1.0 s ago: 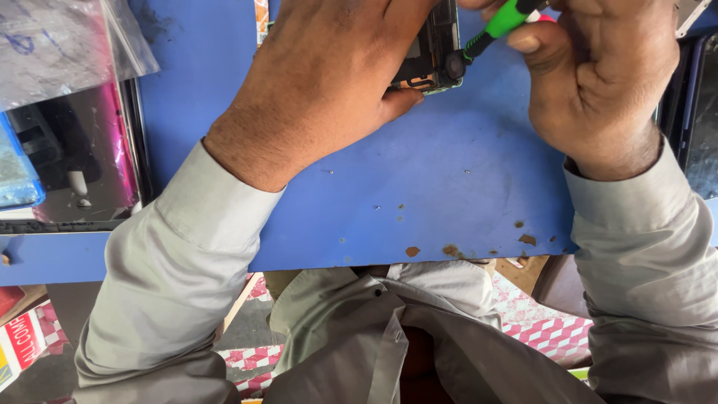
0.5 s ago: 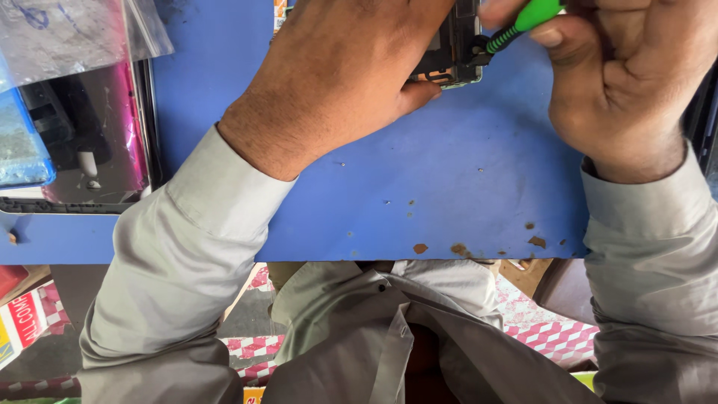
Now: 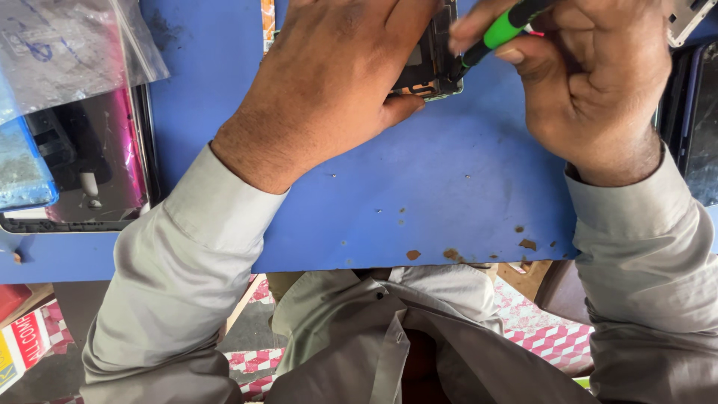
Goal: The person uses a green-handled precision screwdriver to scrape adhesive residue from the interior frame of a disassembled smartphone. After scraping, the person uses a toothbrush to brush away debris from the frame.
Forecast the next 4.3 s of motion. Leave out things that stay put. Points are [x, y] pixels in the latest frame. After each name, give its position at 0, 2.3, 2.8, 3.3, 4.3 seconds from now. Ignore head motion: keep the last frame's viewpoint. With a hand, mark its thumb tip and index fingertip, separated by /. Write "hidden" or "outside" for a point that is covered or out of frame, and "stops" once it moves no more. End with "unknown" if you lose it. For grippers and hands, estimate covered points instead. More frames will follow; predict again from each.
green and black precision screwdriver: [501, 30] [427, 148] [424, 151] outside outside
tiny screw: [379, 211] [379, 211] hidden hidden [462, 44]
right hand: [485, 44]/outside [438, 159]/[445, 94] [437, 160]/[444, 94] outside/[548, 21] outside

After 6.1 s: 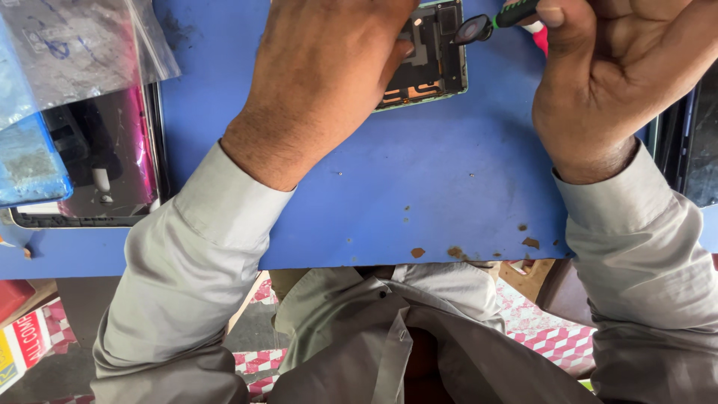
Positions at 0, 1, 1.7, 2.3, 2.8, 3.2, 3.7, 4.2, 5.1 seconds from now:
green and black precision screwdriver: [527, 7] outside [531, 5] [510, 13] [515, 4] [507, 6] [502, 18] [493, 23] [488, 22]
right hand: outside [520, 19]/outside [507, 26]/outside [494, 28]/outside [494, 19]/outside [494, 26]/outside [486, 41]/outside [482, 48]/outside [493, 23]/outside

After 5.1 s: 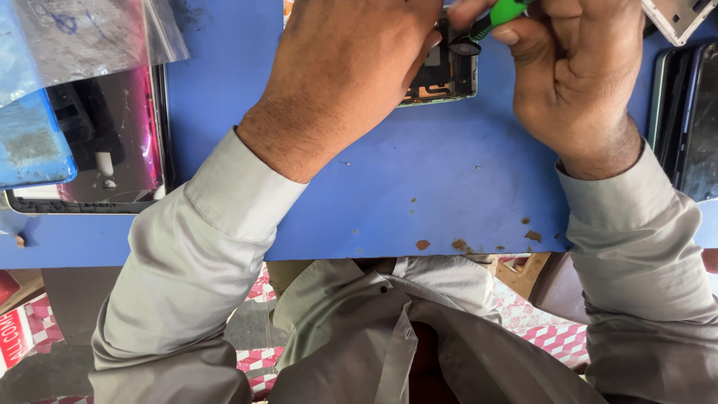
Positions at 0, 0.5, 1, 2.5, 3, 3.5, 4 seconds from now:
right hand: [510, 13]/outside [482, 31]/outside [493, 33]/outside [506, 32]/outside [503, 34]/[545, 0] [505, 25]/outside [498, 19]/[530, 5]

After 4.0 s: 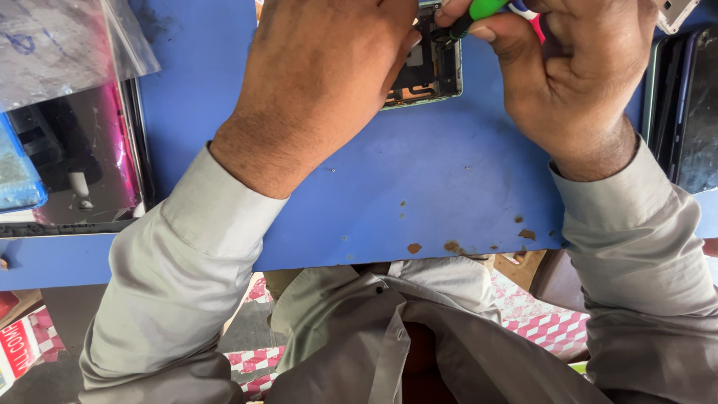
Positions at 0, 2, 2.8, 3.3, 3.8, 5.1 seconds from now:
green and black precision screwdriver: [486, 7] hidden hidden hidden outside outside
tiny screw: [333, 171] hidden hidden hidden hidden [454, 4]
left hand: [406, 39]/[396, 13] [321, 162]/[303, 153] [381, 125]/[360, 118] outside/[417, 23] outside/[431, 24] outside/[434, 28]
right hand: [477, 17]/[508, 1] [597, 27]/[600, 3] outside/[600, 51] unknown

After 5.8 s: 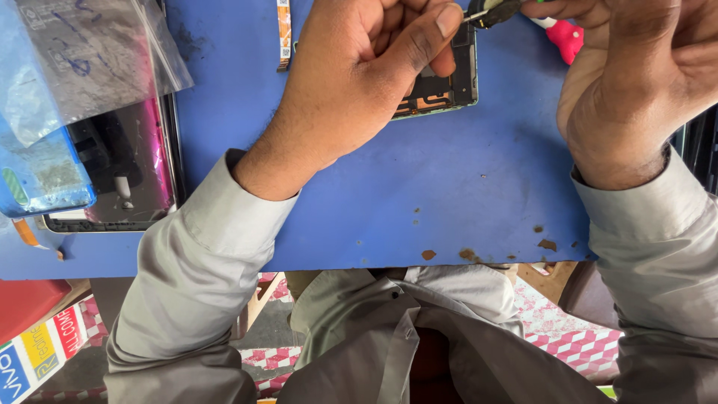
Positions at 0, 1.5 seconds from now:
green and black precision screwdriver: [518, 4] [534, 6]
left hand: [456, 14]/[444, 37] [448, 0]/[423, 34]
right hand: outside [586, 6]/outside

